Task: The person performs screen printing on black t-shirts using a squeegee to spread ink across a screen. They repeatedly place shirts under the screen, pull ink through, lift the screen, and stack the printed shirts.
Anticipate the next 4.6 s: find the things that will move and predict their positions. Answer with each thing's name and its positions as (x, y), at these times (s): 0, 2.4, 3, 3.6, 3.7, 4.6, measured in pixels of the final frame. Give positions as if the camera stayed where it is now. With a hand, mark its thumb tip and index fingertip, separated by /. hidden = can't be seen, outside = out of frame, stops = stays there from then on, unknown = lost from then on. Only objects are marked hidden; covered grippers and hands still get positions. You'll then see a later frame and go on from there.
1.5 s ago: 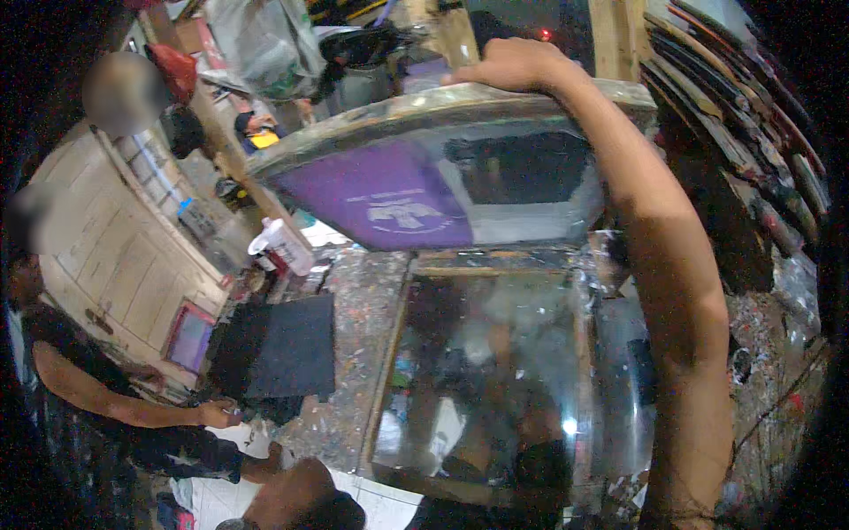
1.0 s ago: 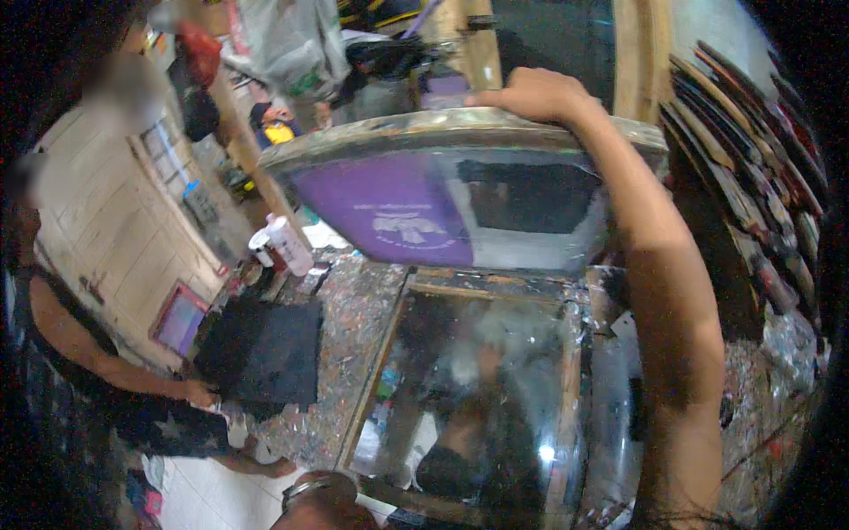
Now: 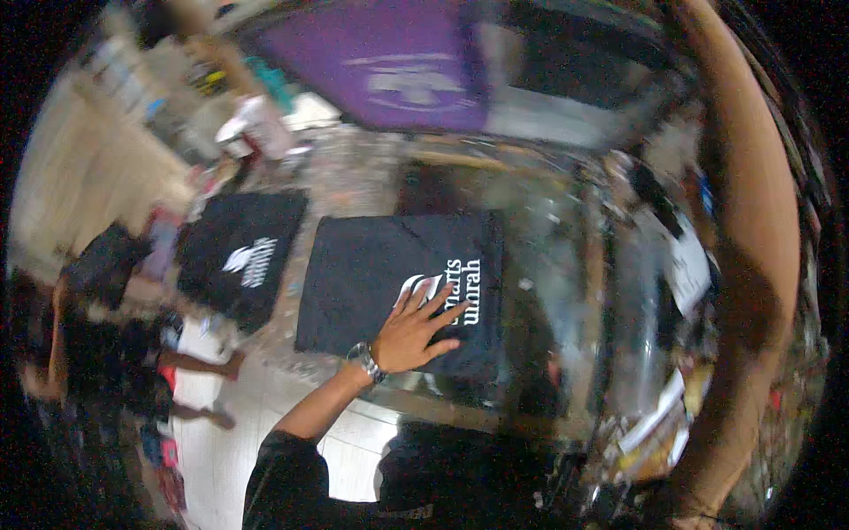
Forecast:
wooden screen printing frame with purple mesh: (484, 73) (436, 86) (426, 259) (424, 260) (433, 262) (431, 261)
wooden squeegee: hidden hidden (464, 358) (477, 349) (466, 359) (487, 231)
translucent plastic alignment sheet: (639, 338) (501, 313) (612, 314) stops
black fabric piece with white logo: (402, 291) (426, 299) (464, 293) (464, 293) (464, 293) hidden
left hand: (450, 343)/(455, 304) (459, 379)/(464, 357) (343, 352)/(345, 345) (356, 360)/(357, 363) (362, 359)/(361, 364) (363, 358)/(364, 362)
right hand: outside outside (443, 390)/(465, 358) (468, 368)/(478, 347) (459, 365)/(458, 346) (467, 245)/(482, 220)

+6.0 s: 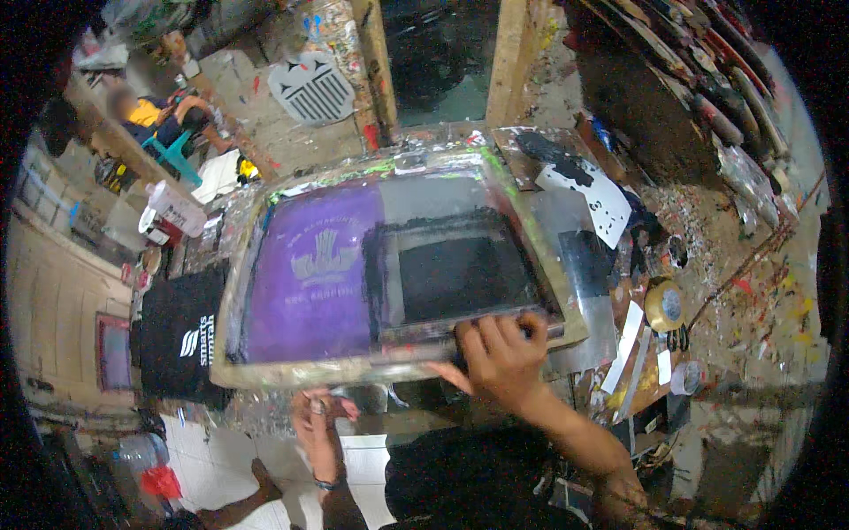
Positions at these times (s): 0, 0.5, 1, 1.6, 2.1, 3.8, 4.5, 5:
wooden screen printing frame with purple mesh: (382, 265) (381, 129) (333, 90) (355, 74) (350, 72) (361, 111) hidden hidden
wooden squeegee: (467, 337) (396, 39) outside outside outside hidden hidden hidden
translucent plastic alignment sheet: (581, 272) (581, 272) (581, 272) (581, 272) (581, 272) (581, 272) (451, 301) (452, 303)
black fabric piece with white logo: hidden (421, 299) (228, 350) (188, 343) (188, 343) hidden hidden hidden
black fabric piece with white logo: (182, 334) (182, 334) hidden hidden (185, 335) (414, 307) (412, 307) (407, 312)
left hand: (312, 398)/(323, 394) (325, 292)/(311, 293) (145, 348)/(134, 342) (391, 343)/(374, 334) (239, 335)/(226, 333) (588, 384)/(605, 352) (413, 384)/(405, 345) (409, 396)/(398, 354)
right hand: (429, 362)/(471, 333) (360, 43)/(446, 46) outside outside outside outside unknown

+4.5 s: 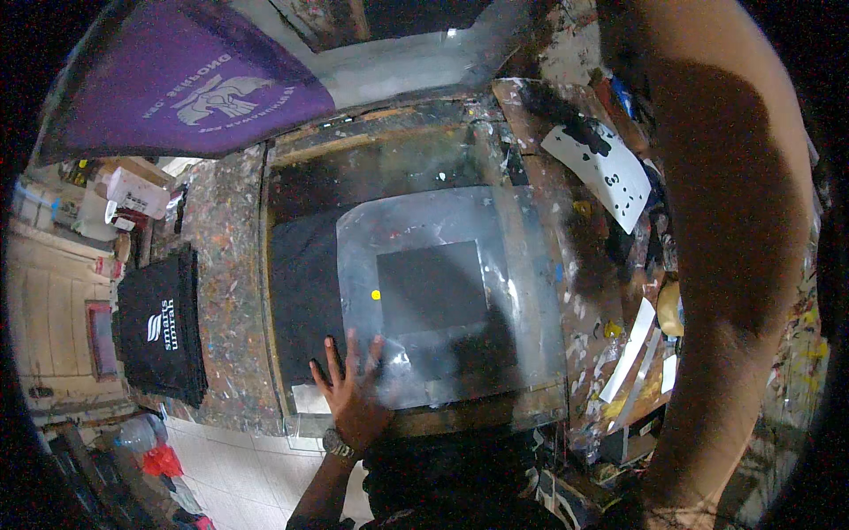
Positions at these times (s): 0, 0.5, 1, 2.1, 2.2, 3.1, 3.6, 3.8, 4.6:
wooden screen printing frame with purple mesh: hidden hidden hidden (359, 262) (363, 262) (362, 256) (364, 261) (352, 261) (249, 57)
wooden squeegee: hidden hidden hidden (438, 331) (442, 348) (424, 201) (450, 355) (440, 359) hidden
translucent plastic alignment sheet: (431, 289) (433, 291) (430, 292) (579, 261) stops
black fabric piece with white logo: (385, 294) (381, 299) (383, 299) (404, 286) (404, 286) (404, 286) (404, 286) (404, 286) (296, 292)
left hand: (388, 380)/(378, 338) (385, 391)/(371, 346) (385, 383)/(365, 344) (341, 394)/(336, 388) (345, 395)/(337, 387) (351, 399)/(340, 387) (348, 397)/(340, 389) (334, 395)/(328, 386) (188, 298)/(176, 302)

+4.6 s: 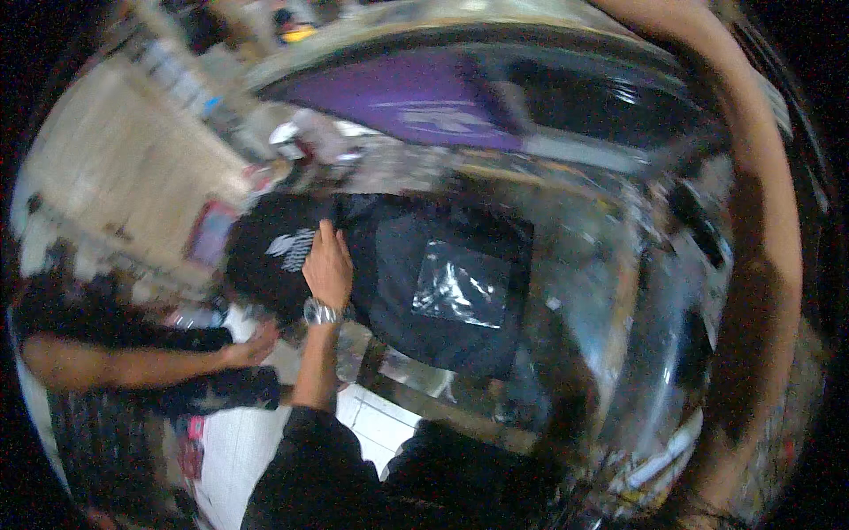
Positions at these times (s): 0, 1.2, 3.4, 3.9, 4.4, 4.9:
wooden screen printing frame with purple mesh: (491, 93) (541, 66) hidden (498, 270) (493, 280) (494, 281)
wooden squeegee: hidden outside hidden (539, 368) (519, 378) (528, 378)
translucent plastic alignment sheet: (663, 338) hidden (544, 325) (650, 348) stops
black fabric piece with white logo: (431, 281) (169, 267) hidden hidden hidden hidden
black fabric piece with white logo: (276, 249) (301, 249) (485, 312) (523, 313) stops
left hand: (333, 241)/(321, 239) (369, 283)/(363, 280) (490, 391)/(496, 355) (400, 354)/(394, 332) (425, 400)/(416, 380) (431, 388)/(428, 359)
right hand: outside/(593, 18) outside unknown

